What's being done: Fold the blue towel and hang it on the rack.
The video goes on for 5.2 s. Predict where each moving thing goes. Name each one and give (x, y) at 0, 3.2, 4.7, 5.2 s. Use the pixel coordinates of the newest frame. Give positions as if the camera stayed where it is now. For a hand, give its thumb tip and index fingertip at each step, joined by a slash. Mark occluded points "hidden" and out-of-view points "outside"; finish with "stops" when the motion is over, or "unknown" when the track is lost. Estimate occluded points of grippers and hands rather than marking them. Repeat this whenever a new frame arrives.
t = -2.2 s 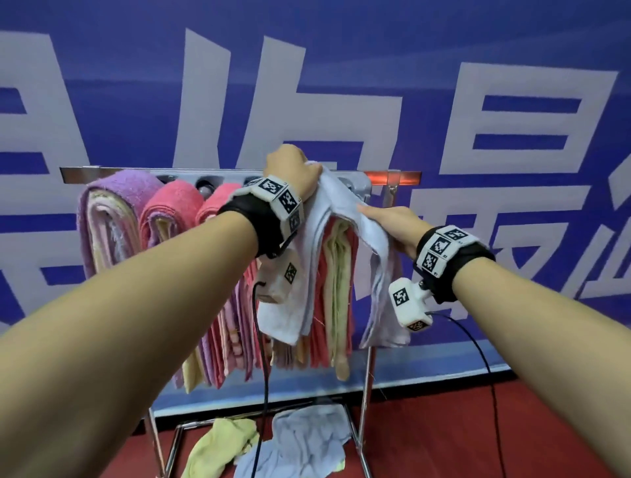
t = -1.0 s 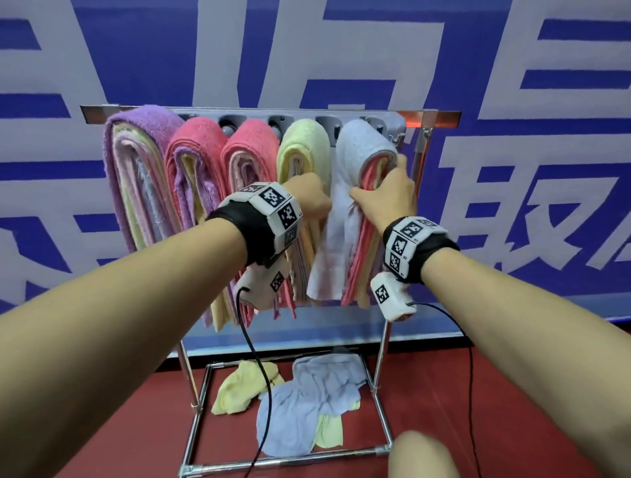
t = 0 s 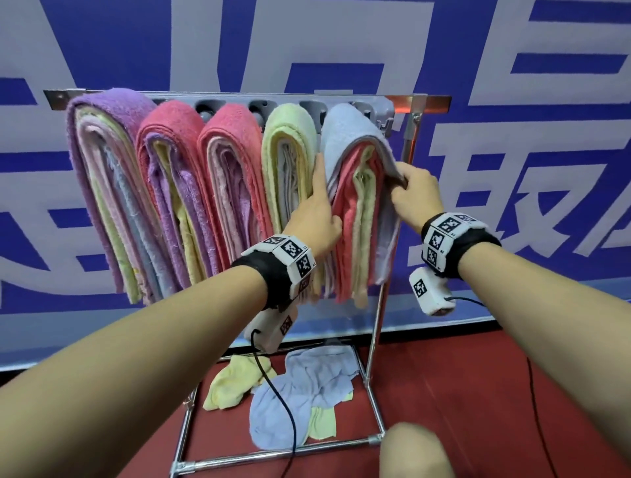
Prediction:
light blue towel: (350, 143) (361, 291) stops
light blue towel: (322, 373) (281, 428) (262, 413) (268, 417)
left hand: (333, 215)/(318, 151) (257, 436)/(248, 418) (255, 359)/(258, 359) (259, 361)/(262, 358)
right hand: (399, 189)/(377, 180) (291, 378)/(292, 377) (296, 369)/(309, 370) (298, 368)/(308, 367)

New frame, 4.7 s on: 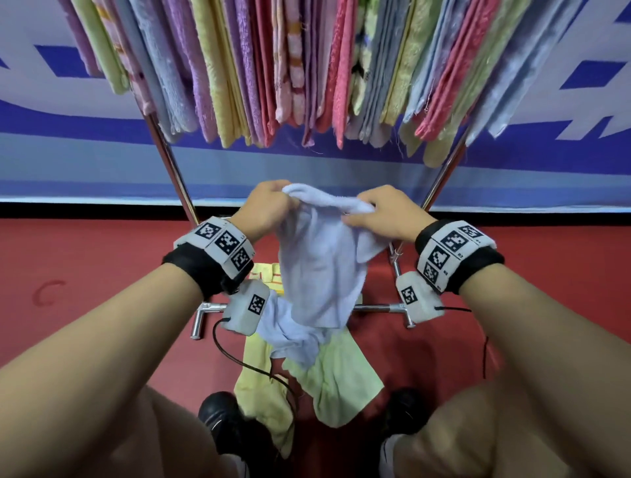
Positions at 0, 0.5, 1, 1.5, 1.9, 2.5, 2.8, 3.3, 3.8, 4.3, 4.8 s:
light blue towel: (322, 254) (332, 259) (338, 259) (334, 265) (328, 268) (326, 262) (318, 262) (324, 262) (320, 260) (328, 268) (329, 275)
left hand: (293, 204)/(297, 204) (300, 206)/(302, 203) (318, 197)/(310, 202) (312, 225)/(324, 216) (352, 232)/(333, 235) (309, 225)/(296, 229) (317, 209)/(294, 222) (307, 218)/(298, 220) (318, 215)/(298, 219) (296, 233)/(329, 233) (303, 237)/(332, 219)
right hand: (344, 222)/(363, 225) (347, 221)/(359, 222) (339, 221)/(362, 230) (368, 203)/(351, 202) (335, 209)/(337, 212) (370, 211)/(358, 208) (339, 230)/(347, 223) (366, 233)/(358, 221) (371, 218)/(362, 215) (373, 215)/(364, 212) (334, 220)/(335, 222)

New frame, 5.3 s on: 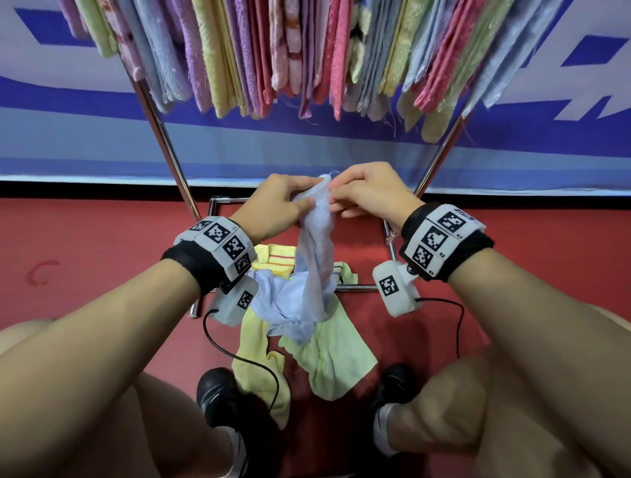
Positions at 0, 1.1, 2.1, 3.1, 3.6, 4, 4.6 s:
light blue towel: (315, 246) (316, 196) (335, 203) (336, 235) (331, 225) (354, 196) (340, 214)
left hand: (314, 204)/(329, 184) (304, 139)/(294, 150) (319, 177)/(316, 169) (329, 183)/(330, 188) (331, 208)/(322, 202) (342, 211)/(344, 203) (333, 209)/(323, 219)
right hand: (330, 196)/(329, 189) (320, 177)/(318, 181) (356, 138)/(351, 142) (373, 137)/(333, 173) (337, 173)/(337, 162) (366, 151)/(379, 127) (363, 150)/(376, 130)

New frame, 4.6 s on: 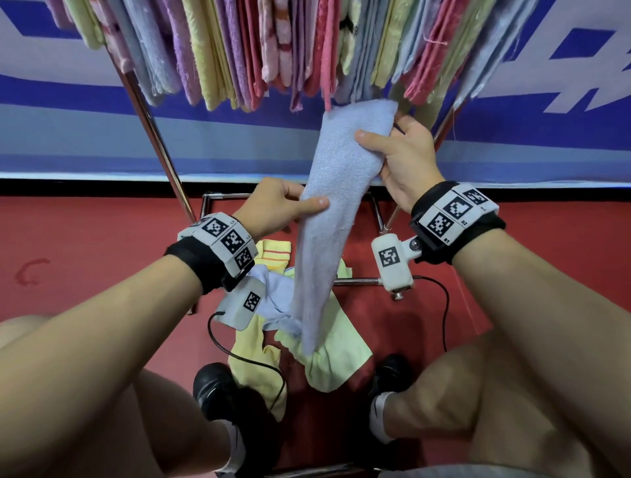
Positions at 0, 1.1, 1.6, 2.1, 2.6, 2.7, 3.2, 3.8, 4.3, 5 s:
light blue towel: (333, 207) (310, 217) (354, 188) (485, 0) hidden outside outside outside outside outside
left hand: (326, 202)/(316, 212) (282, 164)/(267, 182) (349, 155)/(350, 170) outside unknown
right hand: (354, 142)/(368, 123) (313, 175)/(311, 184) (351, 154)/(345, 159) outside unknown

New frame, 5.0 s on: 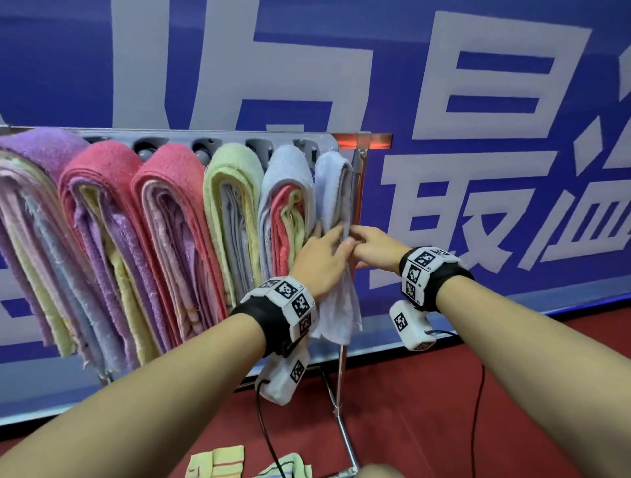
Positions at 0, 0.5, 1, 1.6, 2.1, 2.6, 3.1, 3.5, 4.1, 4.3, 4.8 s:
light blue towel: (335, 232) (328, 231) (352, 231) (333, 215) (339, 231) (340, 228) (333, 228) (352, 291) stops
left hand: (351, 239)/(346, 220) (320, 273)/(319, 265) (360, 270)/(344, 266) (359, 266)/(332, 270) (343, 258)/(324, 263) (339, 260)/(329, 268) (326, 307)/(319, 291) (267, 399)/(272, 392) outside outside (238, 442)/(236, 432)
right hand: (352, 254)/(339, 243) (322, 252)/(337, 238) (373, 240)/(385, 244) (355, 258)/(349, 250) (350, 250)/(358, 265) (355, 252)/(363, 268) (339, 311)/(334, 305) (292, 407)/(295, 411) outside outside (224, 419)/(235, 433)

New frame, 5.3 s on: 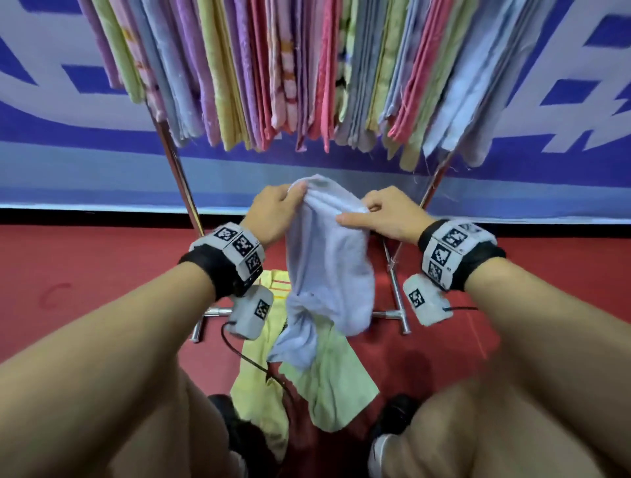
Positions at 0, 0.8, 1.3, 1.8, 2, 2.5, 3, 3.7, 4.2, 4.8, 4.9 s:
light blue towel: (325, 264) (317, 231) (322, 244) (312, 250) (310, 246) (310, 242) (306, 250) (319, 268) (313, 272) (312, 267) (314, 266)
left hand: (308, 184)/(310, 206) (318, 167)/(316, 171) (345, 186)/(329, 181) (329, 203)/(315, 203) (306, 188)/(307, 194) (316, 203)/(309, 201) (317, 195)/(298, 201) (330, 221)/(333, 223) (327, 215)/(327, 218) (327, 205)/(327, 190) (329, 213)/(324, 208)
right hand: (334, 221)/(372, 227) (362, 175)/(353, 182) (342, 190)/(338, 192) (331, 187)/(329, 185) (343, 185)/(331, 174) (358, 192)/(344, 181) (358, 199)/(349, 191) (368, 198)/(356, 201) (345, 218)/(335, 190) (332, 210)/(334, 213) (337, 202)/(335, 205)

